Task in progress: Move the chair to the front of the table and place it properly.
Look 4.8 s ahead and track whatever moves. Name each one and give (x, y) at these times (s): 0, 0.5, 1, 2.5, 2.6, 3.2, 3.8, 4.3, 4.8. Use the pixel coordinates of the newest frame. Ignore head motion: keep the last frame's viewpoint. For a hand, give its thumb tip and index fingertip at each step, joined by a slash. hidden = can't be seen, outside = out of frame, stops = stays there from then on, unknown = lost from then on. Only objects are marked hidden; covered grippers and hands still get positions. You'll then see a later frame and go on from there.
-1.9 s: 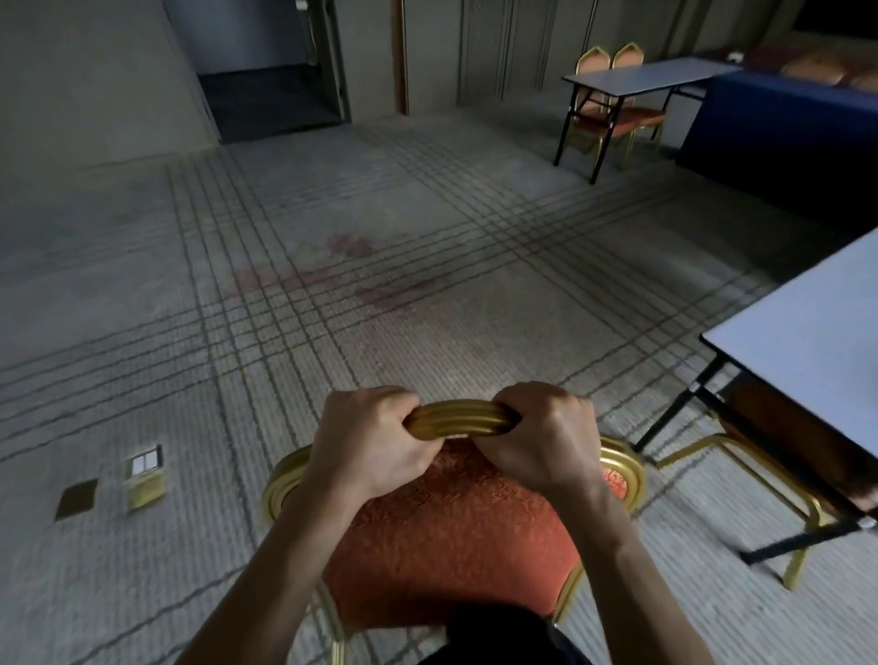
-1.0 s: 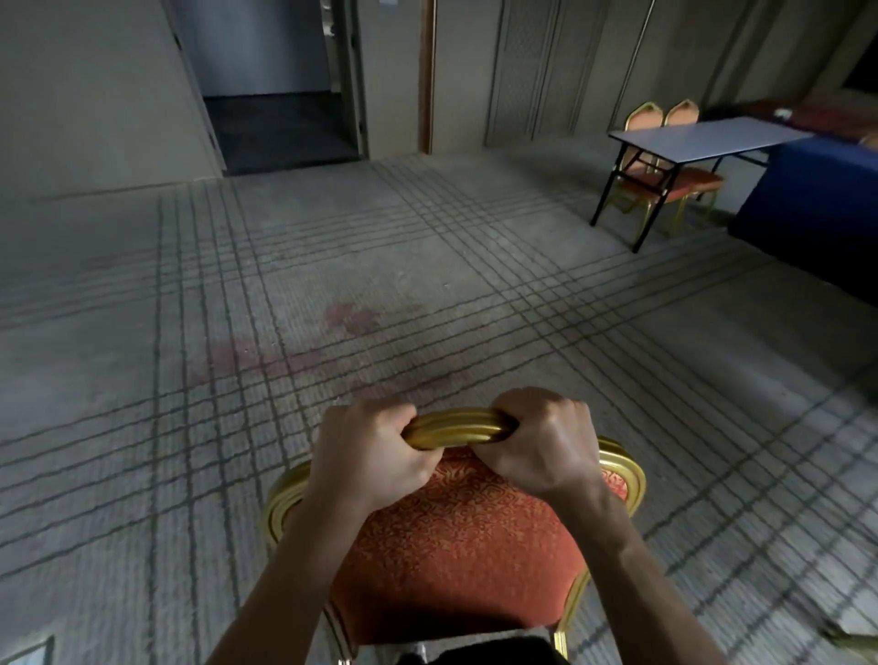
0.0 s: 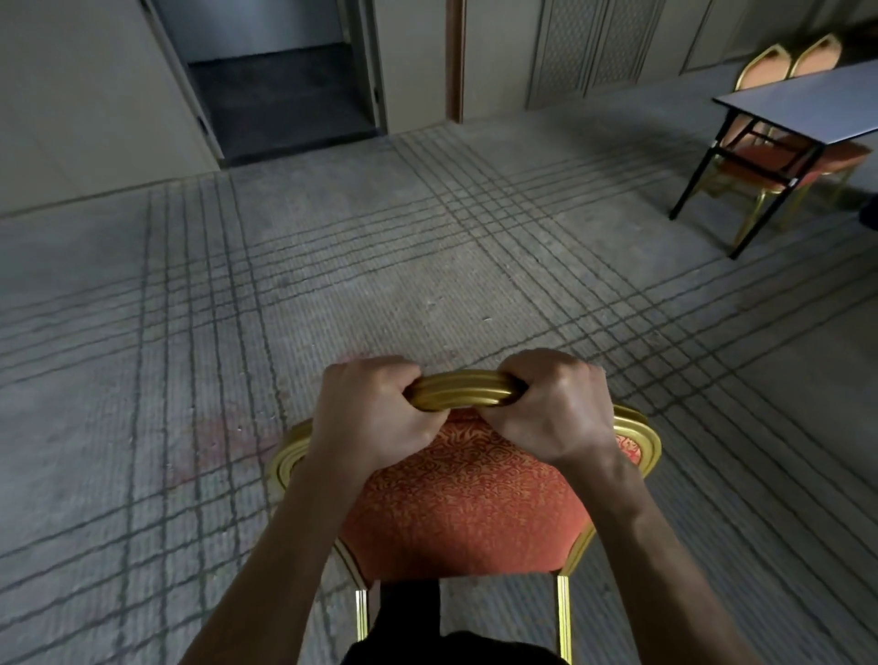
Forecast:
red banquet chair with gold frame: (464, 483) (437, 237) (477, 149) (560, 28) (565, 26) (595, 3) outside outside outside
left hand: (443, 395)/(398, 409) (439, 198)/(409, 189) (477, 118)/(457, 111) (561, 16)/(553, 11) (566, 13)/(557, 11) outside outside outside outside
right hand: (483, 387)/(513, 398) (458, 183)/(477, 193) (491, 120)/(504, 124) (571, 14)/(577, 21) (575, 14)/(581, 19) outside outside outside outside

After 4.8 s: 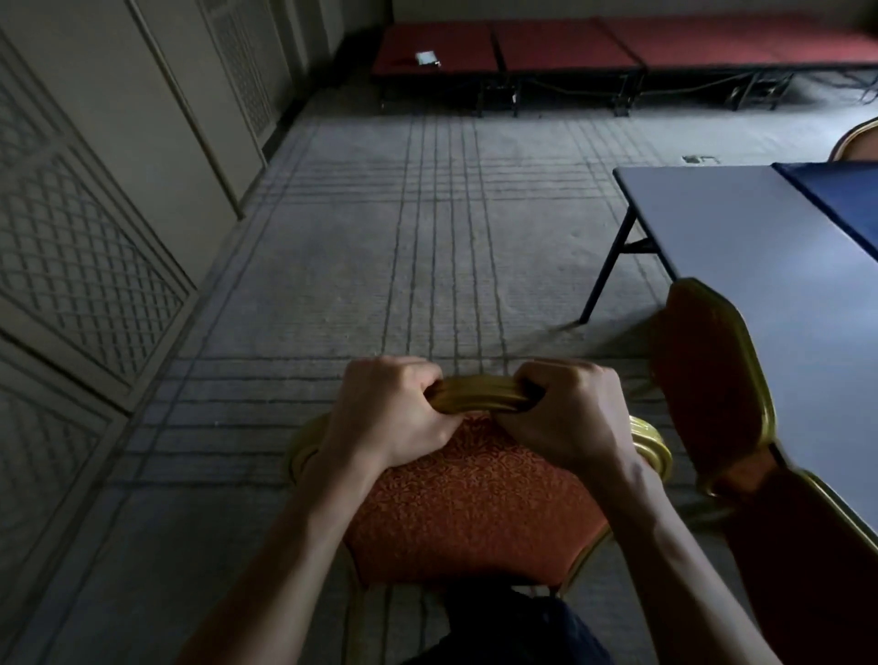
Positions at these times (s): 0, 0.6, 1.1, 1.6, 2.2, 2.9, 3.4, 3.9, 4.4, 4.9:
red banquet chair with gold frame: (476, 487) (499, 238) (524, 161) (592, 143) (638, 140) (632, 150) (572, 160) (528, 182) (491, 199) (483, 181)
left hand: (472, 396)/(426, 404) (504, 197)/(476, 202) (543, 136)/(525, 135) (616, 120)/(599, 118) (655, 135)/(648, 128) (652, 149)/(650, 134) (588, 154)/(584, 148) (509, 186)/(523, 190) (469, 201)/(484, 205) (467, 179)/(463, 182)
right hand: (493, 396)/(535, 402) (520, 206)/(544, 207) (555, 140)/(567, 150) (622, 132)/(633, 138) (663, 134)/(668, 145) (665, 148)/(668, 153) (591, 153)/(595, 167) (510, 185)/(522, 190) (472, 208)/(486, 209) (465, 191)/(463, 198)

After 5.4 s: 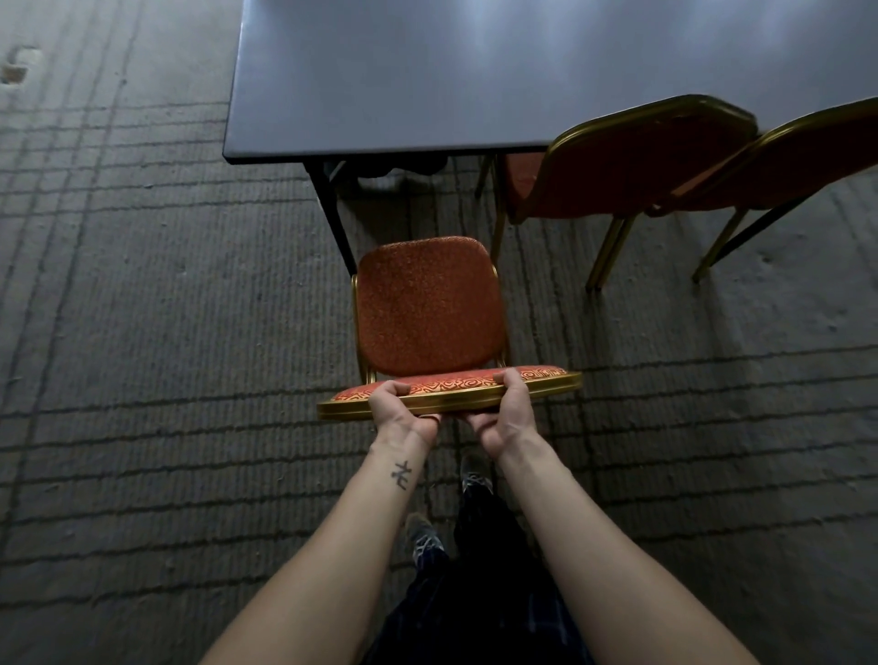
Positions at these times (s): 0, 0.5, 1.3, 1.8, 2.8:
red banquet chair with gold frame: (439, 354) (426, 284) (419, 165) (423, 138) (425, 132)
left hand: (414, 385)/(420, 379) (394, 306)/(397, 300) (393, 162)/(385, 160) (397, 118)/(393, 117) (384, 93)/(401, 121)
right hand: (488, 369)/(476, 377) (464, 294)/(454, 301) (449, 156)/(445, 163) (449, 112)/(446, 123) (453, 94)/(443, 128)

